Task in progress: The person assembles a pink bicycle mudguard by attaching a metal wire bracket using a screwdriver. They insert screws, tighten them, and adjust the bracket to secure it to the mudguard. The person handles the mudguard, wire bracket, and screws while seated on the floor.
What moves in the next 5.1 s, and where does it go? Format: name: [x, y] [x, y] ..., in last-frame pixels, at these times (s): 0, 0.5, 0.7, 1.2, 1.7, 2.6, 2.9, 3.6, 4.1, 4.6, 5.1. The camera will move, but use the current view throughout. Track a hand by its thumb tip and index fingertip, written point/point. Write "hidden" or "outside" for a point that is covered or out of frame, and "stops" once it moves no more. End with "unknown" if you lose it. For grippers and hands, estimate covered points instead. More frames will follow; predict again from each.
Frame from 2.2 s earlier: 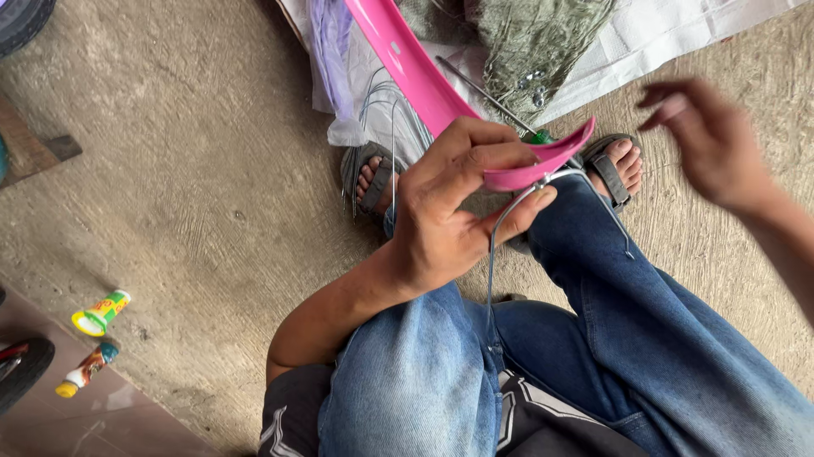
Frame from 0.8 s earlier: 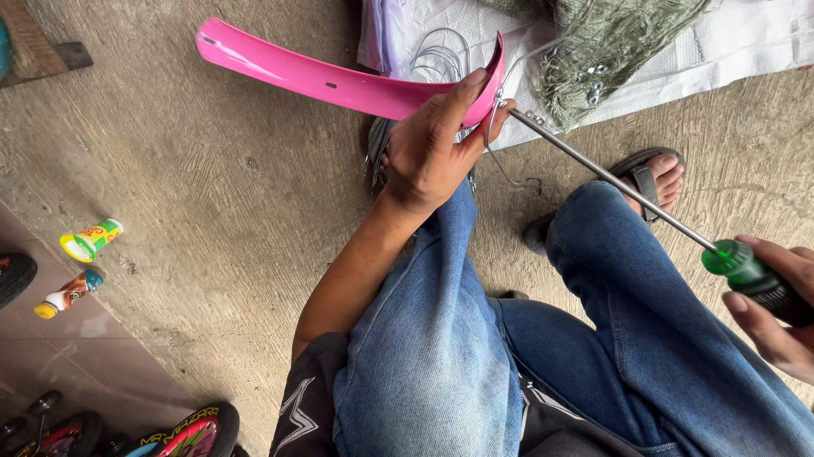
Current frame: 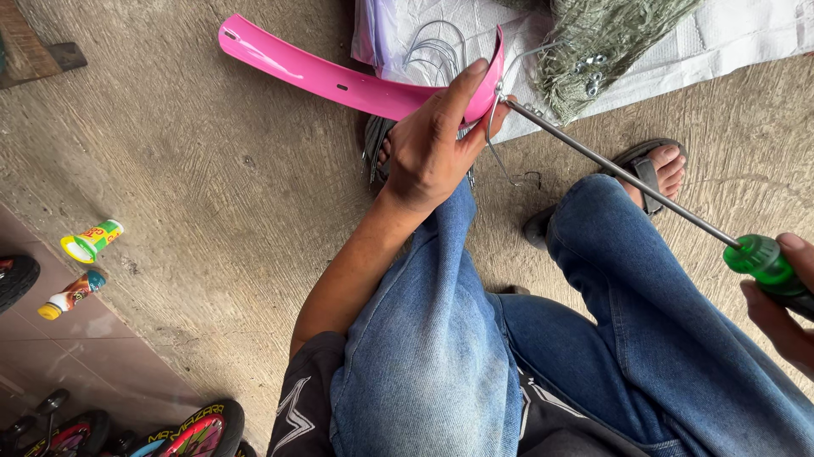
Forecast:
pink bicycle mudguard: [384, 99] [383, 101] [383, 101] [383, 98] [379, 96] [369, 93] [368, 83] [353, 81] [344, 78] [343, 77] [349, 78]
green and black handled screwdriver: [693, 218] [661, 209] [654, 203] [649, 199] [640, 199] [661, 183] [668, 184] [625, 196] [607, 192] [602, 193] [613, 196]
metal wire bracket: [499, 94] [492, 87] [487, 86] [483, 86] [482, 92] [510, 90] [516, 100] [494, 108] [477, 115] stops
left hand: [505, 106]/[468, 65] [499, 98]/[463, 57] [494, 98]/[454, 57] [493, 97]/[455, 59] [487, 102]/[457, 64] [489, 113]/[495, 63] [495, 93]/[514, 68] [489, 106]/[492, 94] [475, 113]/[481, 96] [474, 114]/[482, 95] [469, 120]/[478, 97]
right hand: [742, 292]/[774, 242] [722, 291]/[752, 238] [710, 277]/[745, 224] [721, 275]/[747, 227] [701, 264]/[734, 219] [713, 247]/[751, 223] [721, 247]/[757, 221] [683, 258]/[714, 225] [666, 249]/[696, 216] [687, 233]/[677, 217] [692, 246]/[697, 218]

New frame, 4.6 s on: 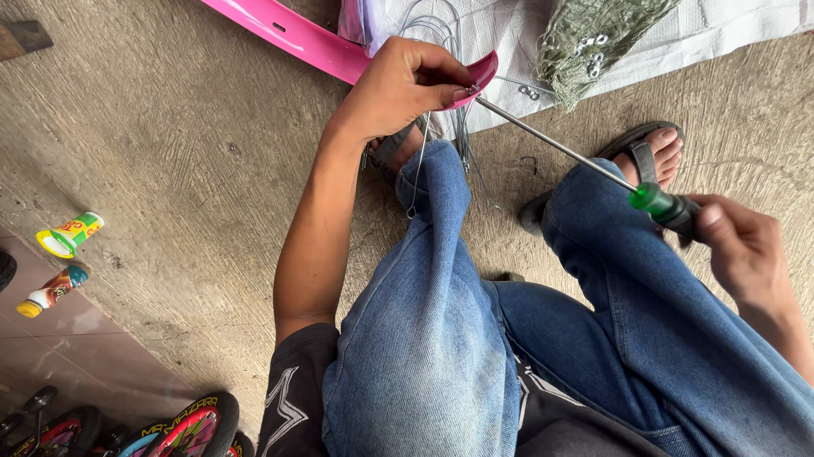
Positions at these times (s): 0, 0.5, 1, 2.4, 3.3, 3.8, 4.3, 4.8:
pink bicycle mudguard: [331, 53] [338, 54] [329, 53] [324, 54] [319, 54] [318, 55] stops
metal wire bracket: [472, 94] [479, 93] [469, 91] [461, 90] [454, 88] [455, 93] [446, 91] [444, 94]
left hand: [471, 94]/[480, 73] [466, 99]/[477, 74] [455, 97]/[463, 74] [451, 96]/[459, 74] [443, 95]/[448, 74] [444, 98]/[447, 82] [436, 96]/[439, 78] [433, 100]/[436, 83]
right hand: [688, 217]/[678, 200] [695, 230]/[699, 201] [686, 245]/[700, 204] [689, 232]/[694, 198] [702, 226]/[684, 194] [684, 227]/[702, 185] [674, 256]/[710, 194] [690, 248]/[728, 196]

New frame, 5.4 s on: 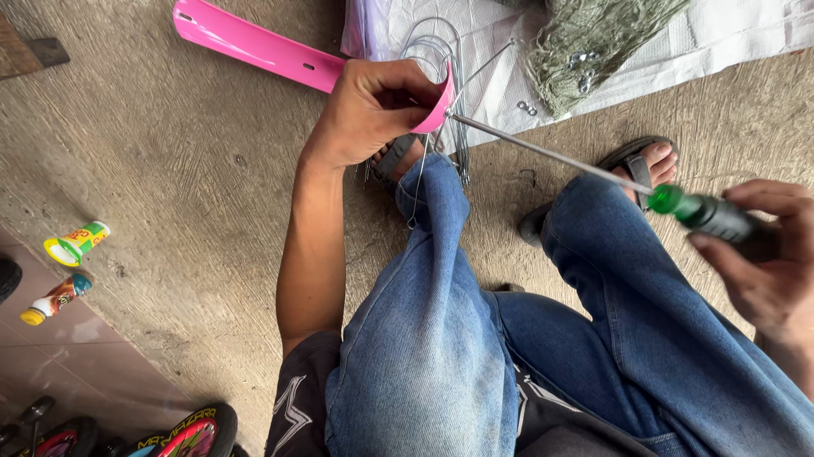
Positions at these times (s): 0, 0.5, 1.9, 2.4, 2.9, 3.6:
left hand: [437, 119]/[440, 104] [433, 116]/[436, 99] [433, 108]/[434, 87] [431, 112]/[431, 91] [430, 113]/[430, 93] [436, 119]/[436, 101]
right hand: [695, 240]/[739, 205] [698, 246]/[716, 209] [682, 244]/[718, 203] [689, 238]/[716, 200] [681, 243]/[697, 201] [726, 212]/[722, 185]

